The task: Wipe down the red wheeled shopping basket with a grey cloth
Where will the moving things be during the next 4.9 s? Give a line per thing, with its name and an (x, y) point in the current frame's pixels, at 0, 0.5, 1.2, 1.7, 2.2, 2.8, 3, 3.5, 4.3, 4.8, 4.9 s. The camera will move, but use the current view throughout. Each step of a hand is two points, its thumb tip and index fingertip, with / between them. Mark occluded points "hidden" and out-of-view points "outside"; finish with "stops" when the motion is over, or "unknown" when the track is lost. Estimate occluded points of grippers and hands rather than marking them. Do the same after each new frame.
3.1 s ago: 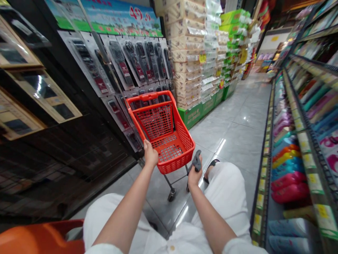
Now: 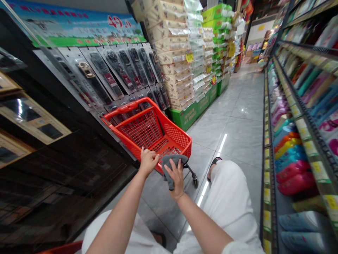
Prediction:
grey cloth: (172, 165) (173, 167) (178, 171) (180, 175) (182, 170) (184, 162) (182, 164) (177, 171) (169, 182) (192, 159) (191, 154)
right hand: (170, 173)/(166, 164) (169, 177)/(166, 168) (173, 177)/(173, 167) (178, 182)/(176, 173) unknown

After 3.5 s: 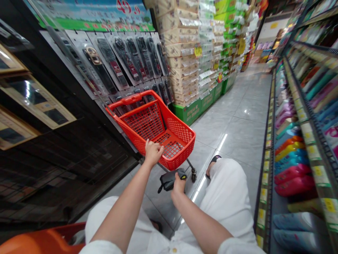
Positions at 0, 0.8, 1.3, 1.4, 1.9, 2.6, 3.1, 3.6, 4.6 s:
grey cloth: (178, 164) (169, 175) (194, 154) (192, 149) (184, 162) (187, 164) (183, 168) (193, 149) (194, 139)
left hand: (163, 146)/(161, 155) (164, 146)/(162, 155) (163, 146)/(161, 155) (163, 146)/(161, 155) (164, 145)/(161, 154) (163, 145)/(160, 154) (164, 144)/(162, 153) (169, 142)/(168, 150) (170, 139)/(165, 141)

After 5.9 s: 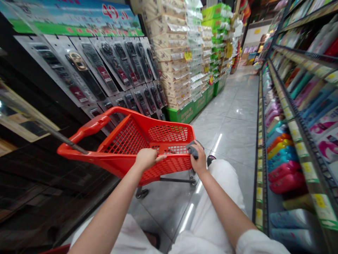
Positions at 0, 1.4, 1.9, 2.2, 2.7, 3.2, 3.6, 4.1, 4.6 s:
red wheeled shopping basket: (138, 145) (131, 148) (132, 147) (132, 146) (132, 146) (131, 146) (129, 147) stops
grey cloth: (193, 150) (188, 150) (189, 143) (187, 155) (188, 158) (188, 160) (187, 153) (186, 153) (183, 153)
left hand: (166, 155)/(155, 160) (153, 157)/(143, 163) (153, 157)/(144, 162) (153, 156)/(144, 162) (156, 154)/(146, 159) (158, 150)/(148, 157) stops
right hand: (193, 154)/(188, 148) (186, 152)/(185, 147) (185, 143)/(184, 140) (184, 153)/(182, 153) (186, 156)/(185, 155) (186, 158)/(186, 156) (185, 155)/(185, 152) (184, 155)/(185, 150) unknown

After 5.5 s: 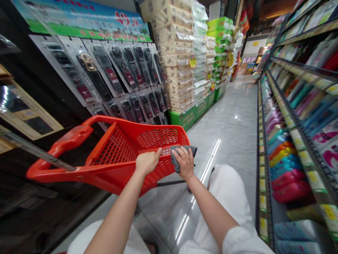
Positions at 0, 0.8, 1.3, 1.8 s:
grey cloth: (182, 156) (180, 154) (157, 162) hidden
left hand: (160, 151)/(154, 161) (135, 157)/(129, 166) (137, 159)/(129, 167) (141, 161)/(130, 167)
right hand: (176, 160)/(172, 152) (176, 157)/(172, 149) (151, 165)/(145, 157) unknown

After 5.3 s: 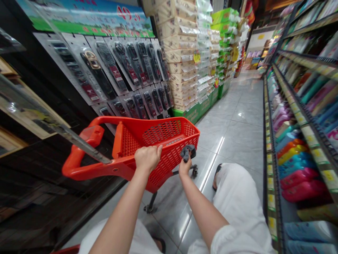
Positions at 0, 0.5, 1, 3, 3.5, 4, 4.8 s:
grey cloth: hidden (184, 153) (180, 148) (193, 140) (184, 146) (178, 153) (171, 147)
left hand: (162, 146)/(154, 154) (163, 144)/(157, 151) (163, 143)/(158, 150) (164, 143)/(158, 151) (164, 142)/(159, 149) (165, 142)/(159, 149) unknown

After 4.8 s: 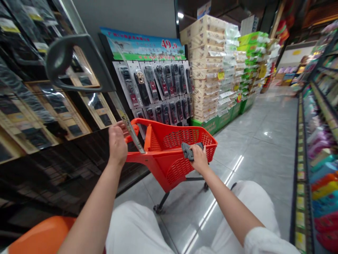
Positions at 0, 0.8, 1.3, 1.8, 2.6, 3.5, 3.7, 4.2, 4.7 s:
red wheeled shopping basket: (170, 150) (167, 149) (174, 144) (174, 143) stops
grey cloth: (190, 150) (176, 152) (172, 151) (205, 146) (184, 154) (177, 160) (182, 170) (174, 151) (171, 157)
right hand: (190, 158)/(187, 148) (173, 159)/(169, 147) (172, 158)/(167, 145) (204, 151)/(203, 144) (184, 158)/(179, 149) (174, 167)/(171, 156) (180, 174)/(175, 164) (171, 158)/(170, 145) (167, 162)/(168, 149)

